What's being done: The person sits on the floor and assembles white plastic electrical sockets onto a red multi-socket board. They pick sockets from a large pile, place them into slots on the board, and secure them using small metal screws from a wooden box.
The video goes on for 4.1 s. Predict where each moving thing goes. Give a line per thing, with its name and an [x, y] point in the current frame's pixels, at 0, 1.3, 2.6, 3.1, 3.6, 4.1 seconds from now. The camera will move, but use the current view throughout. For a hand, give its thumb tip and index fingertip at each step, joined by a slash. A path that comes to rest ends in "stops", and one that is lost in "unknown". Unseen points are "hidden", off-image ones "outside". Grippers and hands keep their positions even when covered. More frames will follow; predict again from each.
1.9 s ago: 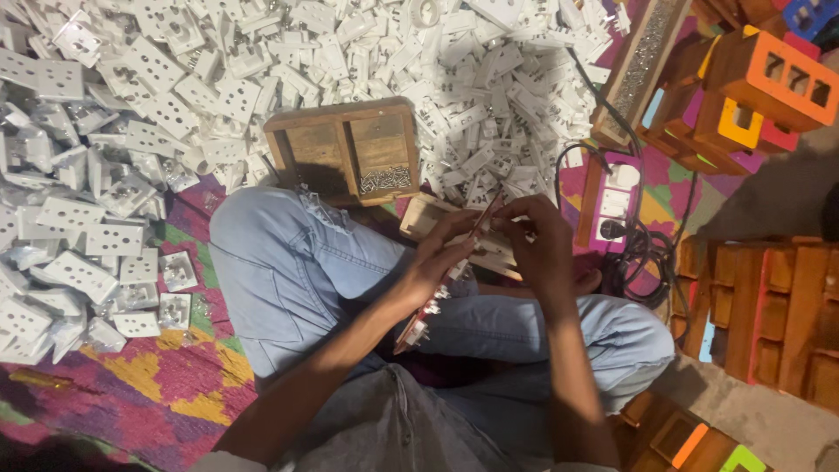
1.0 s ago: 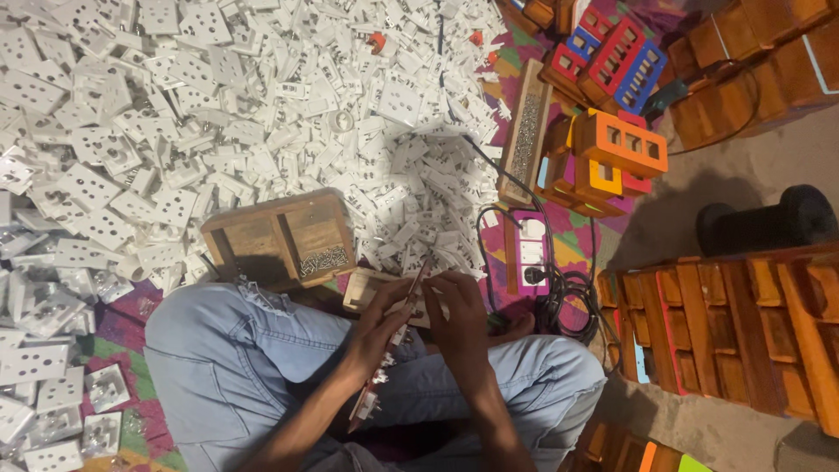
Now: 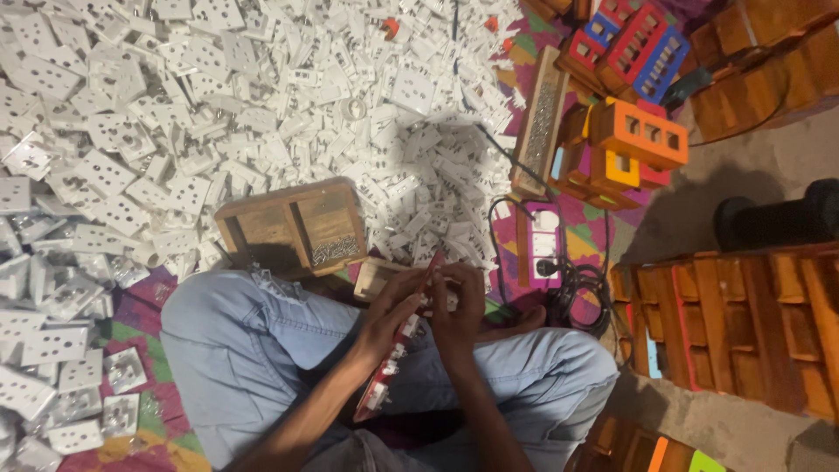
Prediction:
right hand: [437, 277]/[441, 271] [434, 282]/[438, 277] [435, 283]/[444, 274] [439, 289]/[442, 282] [444, 292]/[448, 285] [460, 288]/[467, 280]

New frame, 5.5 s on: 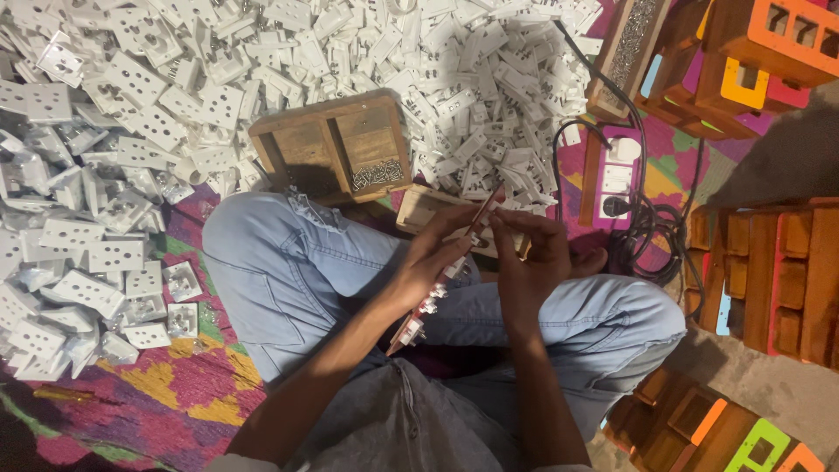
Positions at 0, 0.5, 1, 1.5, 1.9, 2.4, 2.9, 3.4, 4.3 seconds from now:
right hand: [495, 223]/[520, 221] [502, 223]/[522, 217] [499, 220]/[506, 211] [493, 224]/[505, 229] [491, 221]/[504, 228] [495, 218]/[513, 213] [496, 218]/[504, 213] stops

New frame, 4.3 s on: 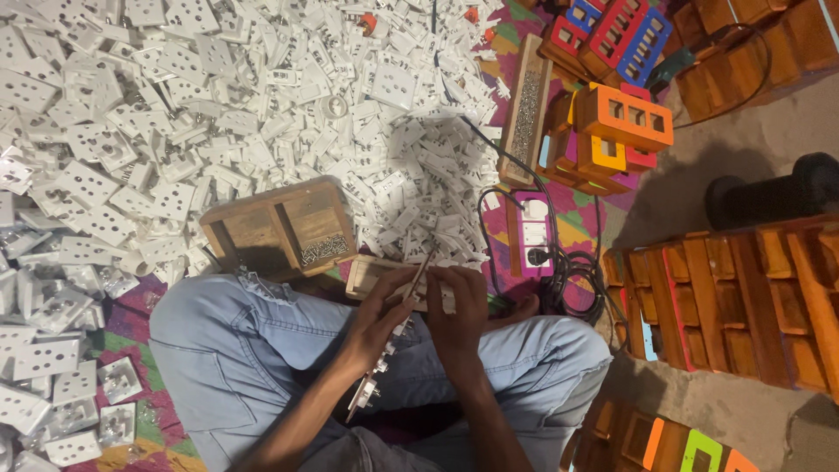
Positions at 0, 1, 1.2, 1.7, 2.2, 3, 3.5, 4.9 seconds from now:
red socket board with white sockets: [389, 336] [390, 332] [389, 334] [393, 337] [391, 335] [393, 337] [392, 336] [415, 340]
left hand: [411, 303]/[415, 271] [410, 301]/[416, 267] [412, 300]/[416, 269] [411, 301]/[419, 273] [402, 295]/[414, 267] [423, 319]/[423, 280] [417, 307]/[414, 276] [423, 292]/[432, 286]
right hand: [431, 277]/[436, 270] [430, 276]/[437, 271] [431, 274]/[438, 272] [433, 270]/[438, 272] [436, 273]/[435, 266] [446, 277]/[420, 271] [455, 290]/[442, 279] [266, 272]/[251, 264]

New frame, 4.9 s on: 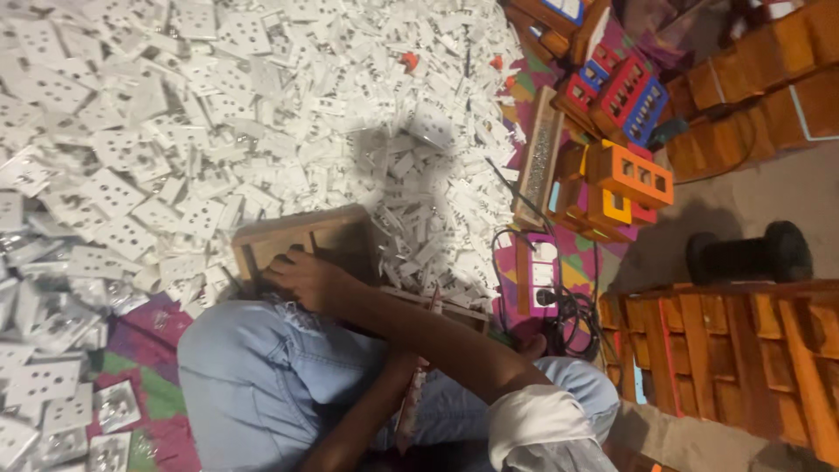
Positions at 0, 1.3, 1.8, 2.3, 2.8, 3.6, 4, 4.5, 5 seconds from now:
red socket board with white sockets: [418, 371] [416, 369] [412, 370] [408, 365] [400, 360] stops
left hand: [430, 323]/[437, 317] [428, 318]/[437, 323] [427, 307]/[434, 307] [416, 319]/[421, 306] [413, 324]/[415, 295] [418, 330]/[421, 299] [417, 330]/[420, 300] [413, 327]/[414, 301] [413, 322]/[419, 294]
right hand: [281, 294]/[267, 285] [281, 300]/[275, 293] [307, 309]/[297, 295] [453, 286]/[454, 274] [445, 306]/[448, 299] [436, 307]/[441, 305] [436, 307]/[442, 303] [437, 303]/[446, 308] [441, 304]/[446, 298]

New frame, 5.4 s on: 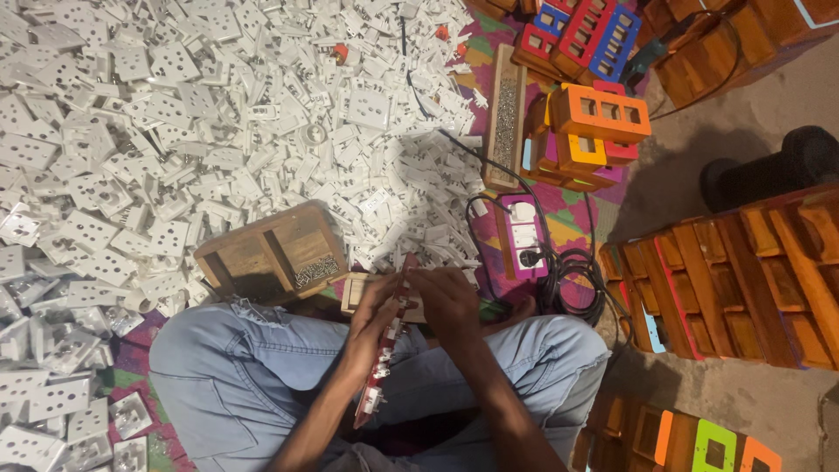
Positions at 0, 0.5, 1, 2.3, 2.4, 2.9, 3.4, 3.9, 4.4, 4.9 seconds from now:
right hand: [426, 287]/[412, 273] [421, 283]/[409, 272] [420, 277]/[419, 272] [413, 279]/[415, 277] stops

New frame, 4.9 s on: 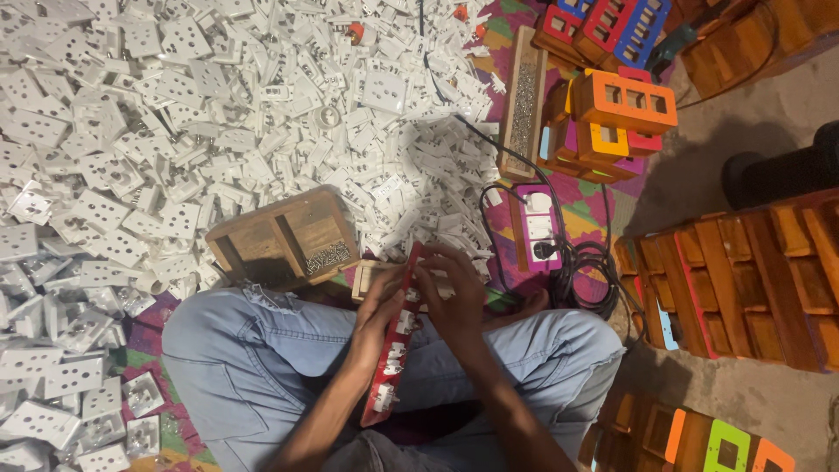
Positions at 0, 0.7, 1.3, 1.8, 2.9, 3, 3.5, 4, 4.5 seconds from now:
left hand: [398, 295]/[406, 269] [400, 294]/[411, 267] [403, 296]/[414, 270] [406, 298]/[411, 268] [407, 297]/[413, 266] [406, 295]/[414, 267] [407, 298]/[415, 269] [411, 302]/[418, 270] [420, 311]/[416, 277]
right hand: [419, 271]/[426, 263] [430, 272]/[431, 265] [430, 270]/[434, 264] [424, 276]/[431, 269] [426, 269]/[434, 264] [428, 268]/[436, 264] [429, 268]/[436, 265] [430, 269]/[438, 271] [436, 273]/[440, 277]

